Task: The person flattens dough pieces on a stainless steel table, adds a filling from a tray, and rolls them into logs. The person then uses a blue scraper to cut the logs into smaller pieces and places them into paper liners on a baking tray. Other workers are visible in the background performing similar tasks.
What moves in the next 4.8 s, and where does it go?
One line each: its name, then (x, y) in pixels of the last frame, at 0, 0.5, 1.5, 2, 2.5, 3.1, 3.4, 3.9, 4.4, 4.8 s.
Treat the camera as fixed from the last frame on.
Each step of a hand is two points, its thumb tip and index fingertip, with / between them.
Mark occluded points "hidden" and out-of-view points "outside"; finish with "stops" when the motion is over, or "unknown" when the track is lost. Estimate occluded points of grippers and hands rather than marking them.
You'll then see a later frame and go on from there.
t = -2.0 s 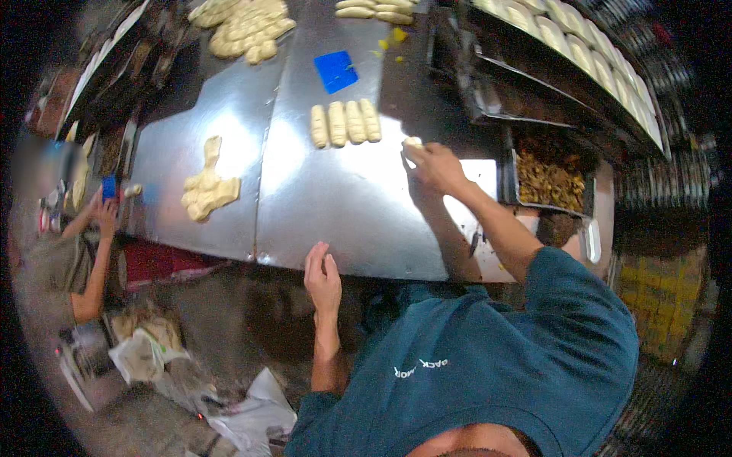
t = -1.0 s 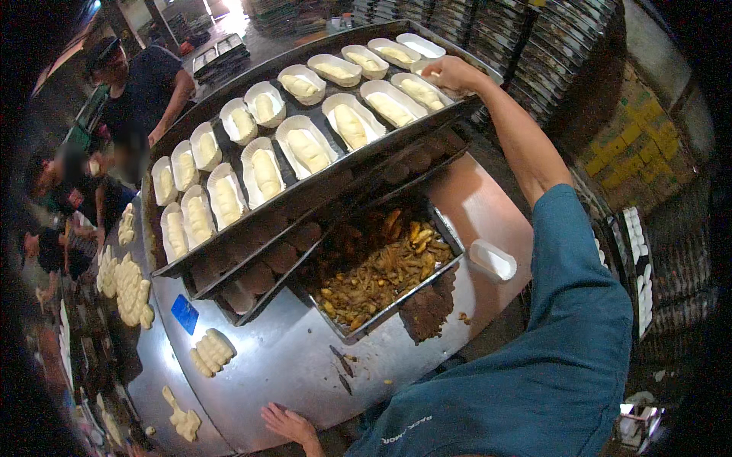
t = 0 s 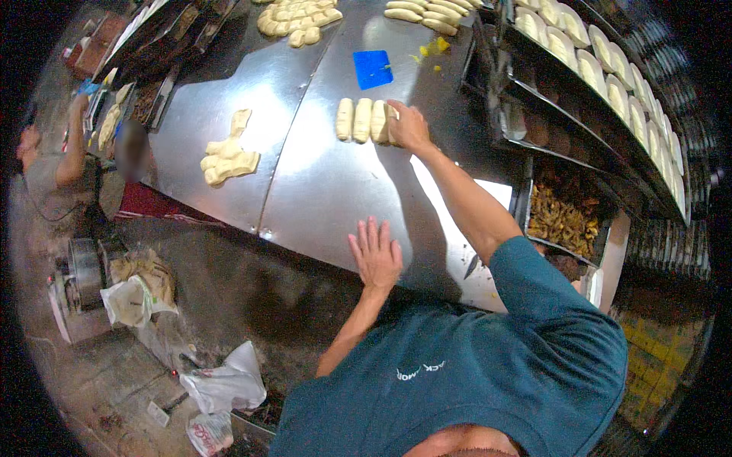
scored dough log: (393, 121) (431, 163) (680, 191) hidden hidden (681, 195) (681, 195) hidden hidden hidden
scored dough log: (379, 121) (379, 121) (379, 121) (379, 121) (384, 126) (668, 202) (688, 164) (669, 135) hidden hidden
left hand: (394, 243)/(383, 222) (395, 247)/(385, 224) (363, 239)/(352, 219) (383, 242)/(375, 220) (397, 245)/(387, 223) (373, 246)/(362, 226) (365, 246)/(355, 225) (367, 244)/(357, 223) (379, 245)/(370, 222) (391, 250)/(386, 230)
right hand: (393, 119)/(397, 102) (428, 183)/(422, 170) (674, 195)/(674, 181) (535, 199)/(526, 178) (386, 122)/(384, 114) (665, 205)/(664, 177) (687, 160)/(693, 150) (672, 143)/(673, 141) (627, 182)/(621, 158) (364, 123)/(365, 107)

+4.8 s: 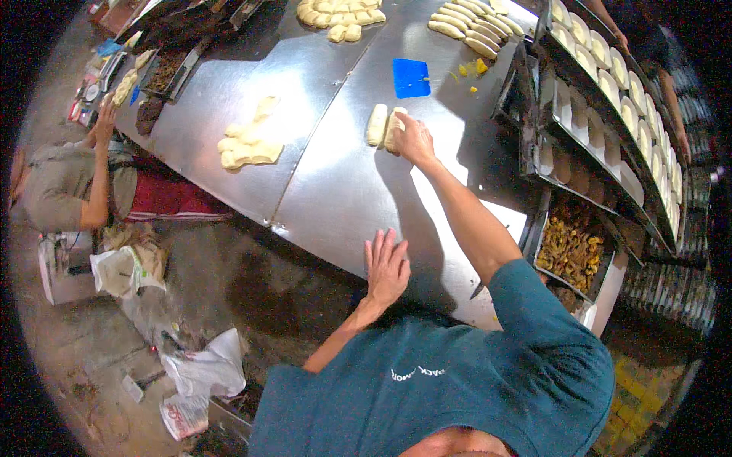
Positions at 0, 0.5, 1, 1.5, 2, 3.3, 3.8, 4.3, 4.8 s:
scored dough log: (395, 130) (404, 158) (549, 123) (563, 97) (561, 108) stops
scored dough log: (376, 125) (376, 125) (376, 125) (376, 125) (387, 116) (579, 132) stops
white paper liner: hidden hidden (631, 188) (631, 188) (631, 188) (631, 188) (631, 188) (635, 178) (627, 173)
left hand: (401, 261)/(399, 241) (350, 235)/(344, 214) (338, 236)/(332, 215) (346, 235)/(340, 215) (355, 238)/(348, 216) (582, 92)/(579, 74) (595, 97)/(592, 81) (598, 153)/(604, 143) (547, 118)/(557, 110)
right hand: (393, 131)/(395, 115) (406, 169)/(405, 150) (540, 129)/(541, 104) (550, 104)/(550, 99) (374, 122)/(379, 118) (624, 138)/(623, 126) (629, 118)/(632, 121) (637, 184)/(636, 184) (625, 178)/(628, 176)

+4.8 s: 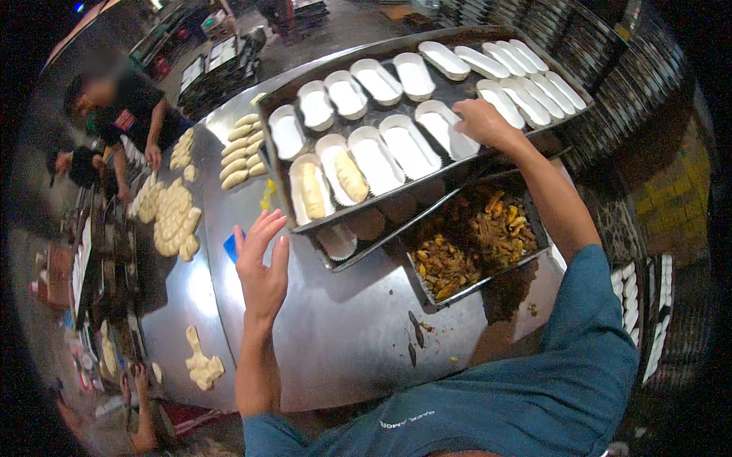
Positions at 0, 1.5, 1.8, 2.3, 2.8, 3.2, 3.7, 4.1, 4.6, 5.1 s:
scored dough log: (350, 175) (341, 176) (373, 153) (345, 169) (343, 175) stops
piece of dough: hidden hidden hidden hidden hidden (211, 370) (205, 375) (257, 381) (267, 383) (278, 377)
left hand: (283, 240)/(285, 220) (333, 180)/(331, 177) (336, 177)/(336, 174) (248, 225)/(253, 212) (288, 350)/(290, 345) (272, 389)/(276, 386) (214, 384)/(208, 378) (267, 375)/(275, 363) (258, 379)/(265, 369) (268, 372)/(273, 362)
right hand: (460, 124)/(462, 116) (354, 176)/(356, 160) (374, 143)/(367, 138) (351, 162)/(344, 146) (323, 182)/(324, 158) (288, 363)/(284, 357) (219, 369)/(221, 361) (277, 395)/(265, 384) (269, 344)/(261, 324) (281, 360)/(284, 343)

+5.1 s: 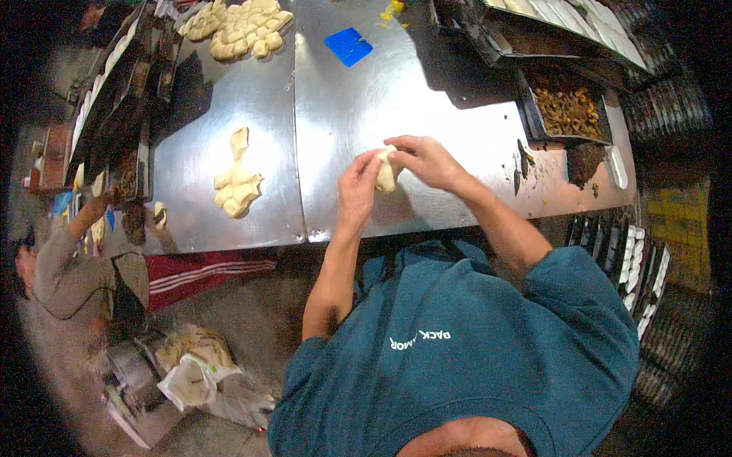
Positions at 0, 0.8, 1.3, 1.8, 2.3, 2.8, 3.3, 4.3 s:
piece of dough: (387, 169) (420, 136) (445, 163) (437, 170) (433, 164) (427, 167) (417, 176) (422, 171)
dark chocolate filling strip: (524, 167) (524, 167) (524, 167) (521, 176) (451, 143) (436, 141) (431, 144) (431, 144)
banana slice: hidden hidden hidden hidden hidden hidden (593, 118) (579, 96)
left hand: (374, 160)/(379, 153) (392, 119)/(402, 120) (422, 140)/(410, 123) (446, 165)/(432, 133) (453, 234)/(465, 202) (451, 235)/(460, 205) (400, 197)/(390, 173) (446, 224)/(438, 190)
right hand: (396, 148)/(395, 135) (448, 83)/(441, 112) (434, 200)/(445, 174) (509, 182)/(514, 181) (454, 152)/(450, 143) (454, 162)/(446, 144) (591, 115)/(592, 119) (577, 91)/(589, 95)

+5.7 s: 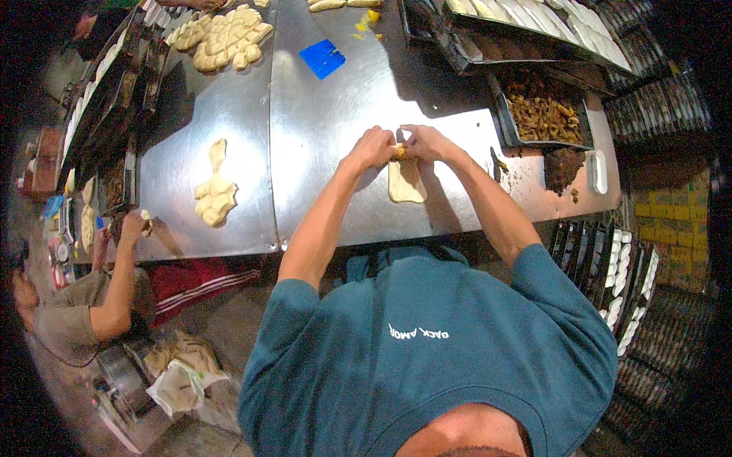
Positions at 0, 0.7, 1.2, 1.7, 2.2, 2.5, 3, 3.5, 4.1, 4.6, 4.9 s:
piece of dough: (405, 175) (408, 189) (407, 194) (400, 196) (388, 181) (395, 195) (387, 96) stops
piece of dough: (217, 154) (217, 154) (217, 154) (217, 154) (217, 154) (217, 154) (217, 154) (217, 154) (329, 87) (394, 137) (393, 139)
left hand: (394, 151)/(390, 148) (404, 204)/(404, 191) (400, 221)/(404, 211) (401, 228)/(406, 216) (372, 197)/(376, 191) (377, 203)/(379, 194) (336, 236)/(336, 224) (286, 252)/(287, 243) (257, 175)/(242, 167) (385, 133)/(382, 128) (382, 113)/(377, 121)
right hand: (404, 154)/(404, 138) (416, 198)/(412, 180) (413, 216)/(411, 200) (413, 196)/(407, 186) (385, 173)/(385, 154) (403, 201)/(397, 175) (380, 99)/(391, 96) (238, 139)/(245, 122) (323, 96)/(329, 82) (399, 138)/(397, 130) (397, 107)/(384, 116)

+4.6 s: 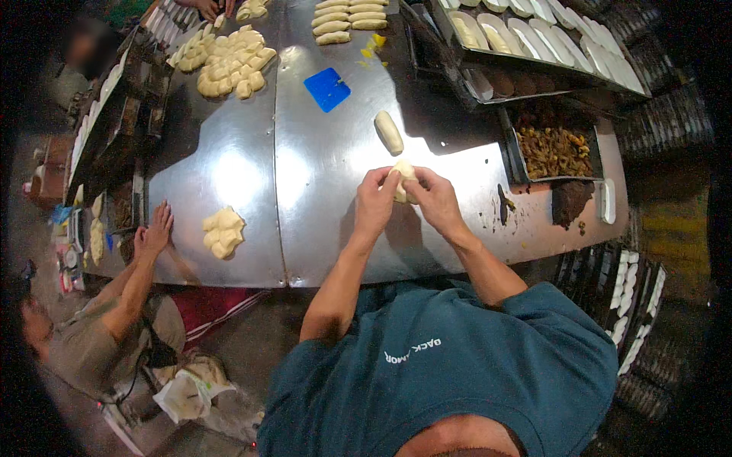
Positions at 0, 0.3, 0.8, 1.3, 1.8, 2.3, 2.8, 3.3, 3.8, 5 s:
piece of dough: (401, 181) (399, 189) (387, 222) (414, 215) (400, 221) (402, 217) (399, 217) (393, 227) (401, 219) (406, 219)
dark chocolate filling strip: (503, 211) (503, 211) (503, 211) (503, 211) (503, 206) (458, 200) (397, 200) (405, 197) (405, 197) hidden
banana slice: hidden hidden hidden hidden hidden hidden hidden (574, 138) (482, 166) (399, 191)
left hand: (392, 174)/(390, 167) (389, 160)/(383, 167) (356, 207)/(365, 220) (385, 194)/(378, 178) (419, 220)/(404, 189) (421, 275)/(423, 241) (421, 283)/(430, 257) (366, 247)/(349, 225) (395, 252)/(397, 235) (395, 203)/(390, 194)
right hand: (407, 180)/(405, 170) (405, 154)/(391, 162) (411, 164)/(405, 193) (399, 253)/(407, 228) (496, 210)/(507, 207) (457, 205)/(453, 200) (408, 212)/(404, 198) (577, 149)/(576, 136) (482, 171)/(478, 162) (407, 196)/(401, 182)

